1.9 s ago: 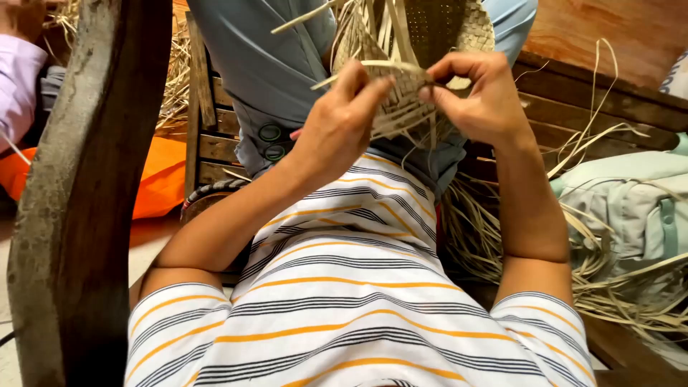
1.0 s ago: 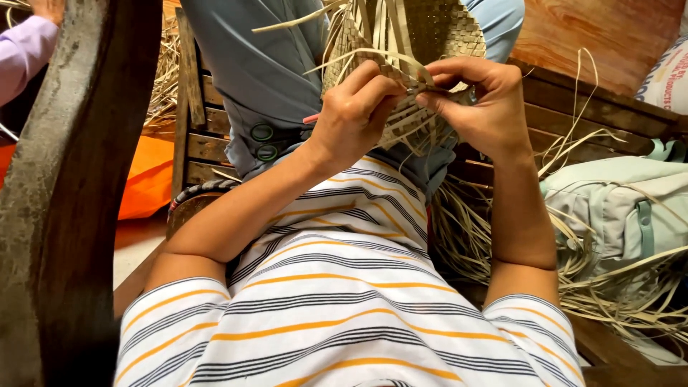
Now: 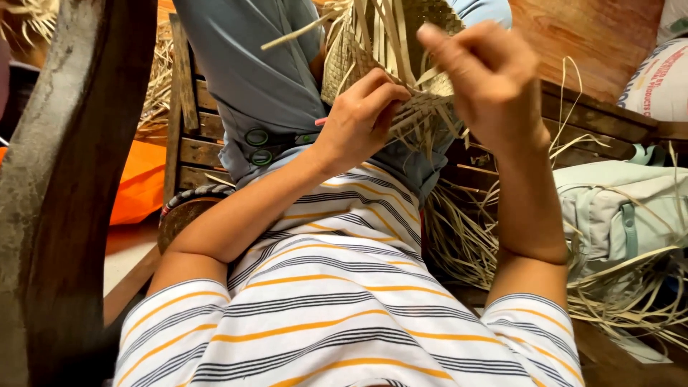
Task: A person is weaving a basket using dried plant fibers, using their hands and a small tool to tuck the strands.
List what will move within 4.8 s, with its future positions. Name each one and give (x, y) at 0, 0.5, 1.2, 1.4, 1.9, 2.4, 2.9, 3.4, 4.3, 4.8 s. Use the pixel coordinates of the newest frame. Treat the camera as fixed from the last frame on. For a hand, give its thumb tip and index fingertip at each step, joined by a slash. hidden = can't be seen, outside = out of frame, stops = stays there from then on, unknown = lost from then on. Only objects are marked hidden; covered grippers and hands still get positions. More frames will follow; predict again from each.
woven fiber basket: (396, 62) (390, 62) (389, 63) (388, 65) (387, 69) (386, 69) (394, 66) (401, 48) (406, 45) (405, 54)
small pink-handled tool: (321, 121) (317, 113) (313, 95) (313, 92) (312, 81) (293, 93) (300, 71) (299, 65) (314, 86) (311, 85)
left hand: (398, 96)/(406, 96) (385, 91)/(404, 84) (378, 90)/(398, 81) (386, 97)/(401, 84) (374, 98)/(400, 84) (374, 101)/(384, 89) (376, 94)/(366, 94) (401, 77)/(396, 56) (409, 74)/(393, 74) (410, 76)/(390, 77)
right hand: (452, 38)/(429, 26) (442, 79)/(429, 67) (440, 80)/(443, 68) (439, 81)/(440, 82) (431, 86)/(433, 92) (419, 89)/(418, 91) (398, 105)/(404, 99) (401, 98)/(419, 11) (409, 76)/outside (408, 79)/outside

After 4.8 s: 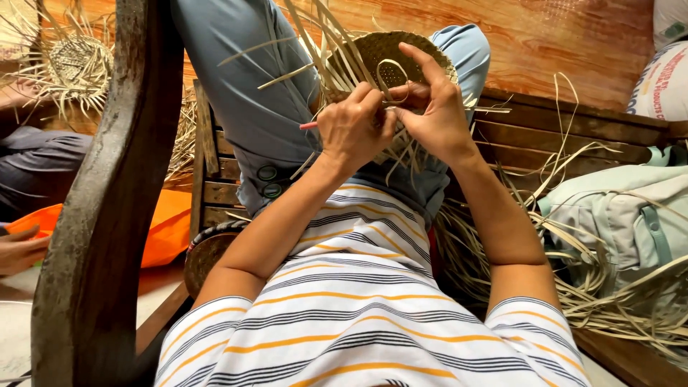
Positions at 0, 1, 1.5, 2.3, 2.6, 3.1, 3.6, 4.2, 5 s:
small pink-handled tool: (310, 126) (261, 177) (258, 180) (286, 157) (300, 146) (298, 139) (297, 141) (297, 137) hidden
left hand: (395, 109)/(377, 111) (325, 167)/(315, 169) (322, 167)/(312, 167) (344, 112)/(352, 119) (355, 109)/(368, 91) (363, 105)/(374, 99) (360, 103)/(365, 111) (363, 101)/(374, 98) (387, 105)/(386, 106)
right hand: (392, 112)/(402, 46) (395, 104)/(393, 76) (396, 105)/(396, 80) (397, 81)/(405, 78) (397, 79)/(407, 82) (406, 72)/(409, 77) (407, 73)/(405, 77) (392, 89)/(407, 64) (402, 97)/(408, 72)

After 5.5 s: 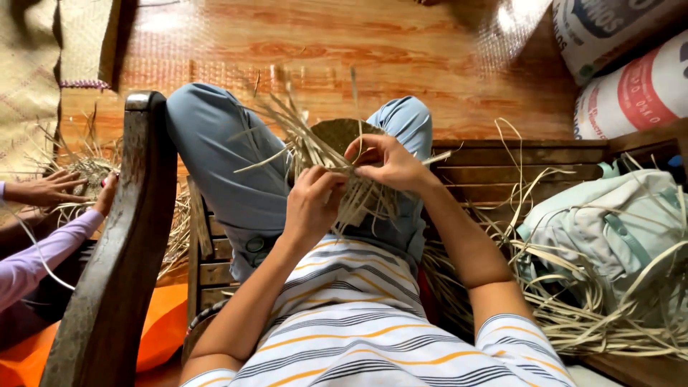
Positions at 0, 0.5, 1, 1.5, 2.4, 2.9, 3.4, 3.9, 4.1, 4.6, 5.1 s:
woven fiber basket: (344, 167) (342, 175) (340, 183) (343, 179) (338, 163) (329, 165) (324, 167) (325, 167) (328, 168) (331, 167) (330, 160)
small pink-handled tool: hidden (310, 226) (310, 226) (310, 226) hidden hidden (271, 204) (258, 203) (251, 189) hidden hidden
left hand: (345, 184)/(346, 179) (354, 144)/(353, 142) (338, 117)/(351, 122) (372, 99)/(377, 106) (338, 193)/(323, 190) (314, 194)/(327, 177) (313, 200)/(330, 173) (310, 202)/(325, 178) (314, 171)/(310, 168) (345, 172)/(337, 167) (331, 159)/(333, 147)
right hand: (354, 172)/(346, 154) (347, 165)/(348, 165) (350, 169)/(344, 172) (352, 175)/(369, 188) (366, 161)/(372, 158) (353, 164)/(362, 172) (347, 165)/(354, 170) (350, 168)/(353, 164) (347, 168)/(348, 164) (340, 174)/(344, 169) (335, 171)/(335, 166)

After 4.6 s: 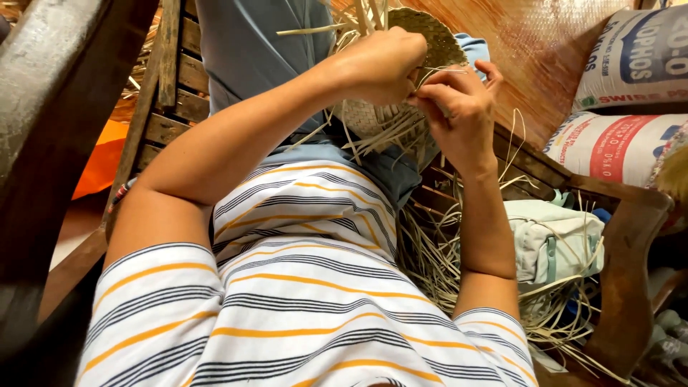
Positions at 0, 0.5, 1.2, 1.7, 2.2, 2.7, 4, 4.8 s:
woven fiber basket: (398, 81) (410, 74) (419, 74) (422, 73) (413, 92) (408, 92) (405, 84) (408, 83)
left hand: (406, 95)/(401, 84) (405, 71)/(417, 58) (412, 70)/(429, 57) (414, 65)/(429, 62) (413, 85)/(428, 74) (434, 50)/(404, 2) (385, 88)/(392, 84) (384, 81)/(395, 82)
right hand: (408, 96)/(416, 93) (417, 93)/(418, 87) (346, 141)/(349, 142) (366, 148)/(369, 154) (436, 142)/(440, 141) (398, 82)/(416, 87) (414, 72)/(449, 58) (415, 75)/(435, 61)

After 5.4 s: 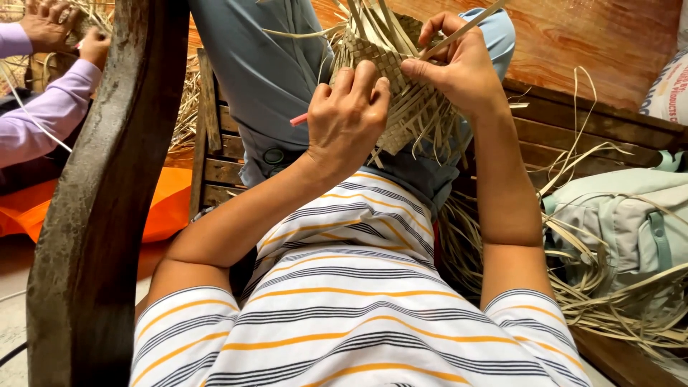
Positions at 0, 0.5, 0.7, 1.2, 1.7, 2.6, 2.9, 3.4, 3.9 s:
woven fiber basket: (396, 82) (395, 81) (398, 82) (396, 78) (396, 71) (386, 78) (379, 78) stops
small pink-handled tool: (300, 119) (321, 114) (306, 122) (311, 118) (319, 113) hidden hidden (308, 105) (305, 102)
left hand: (366, 78)/(371, 93) (373, 89)/(377, 104) (379, 88)/(387, 79) (381, 87)/(391, 85) (416, 83)/(412, 79) (374, 103)/(369, 84) (363, 92)/(371, 87) (348, 107)/(382, 84) (346, 103)/(381, 85)
right hand: (399, 65)/(424, 44) (399, 66)/(424, 46) (404, 65)/(429, 44) (424, 40)/(419, 39) (436, 46)/(420, 38) (418, 73)/(419, 74) (409, 82)/(412, 81) (407, 86)/(407, 89) (398, 87)/(401, 88)

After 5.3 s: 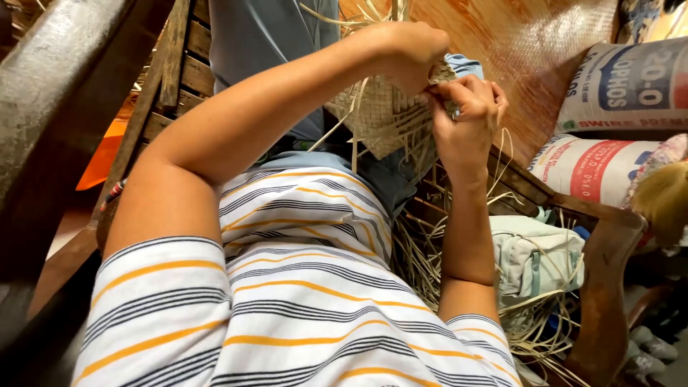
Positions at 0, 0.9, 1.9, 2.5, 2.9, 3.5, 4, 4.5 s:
woven fiber basket: (389, 91) (405, 92) (410, 93) (419, 87) (418, 85) (420, 87) (421, 84) (423, 90)
left hand: (419, 94)/(417, 71) (412, 88)/(408, 78) (404, 84)/(412, 80) (397, 80)/(409, 78) (398, 78)/(403, 72) (396, 83)/(407, 64) (404, 83)/(417, 61) (406, 82)/(415, 62)
right hand: (421, 95)/(430, 92) (421, 93)/(428, 94) (415, 92)/(424, 100) (398, 110)/(419, 112) (395, 116)/(396, 113) (412, 105)/(412, 96) (405, 109)/(416, 106) (356, 163)/(355, 159)

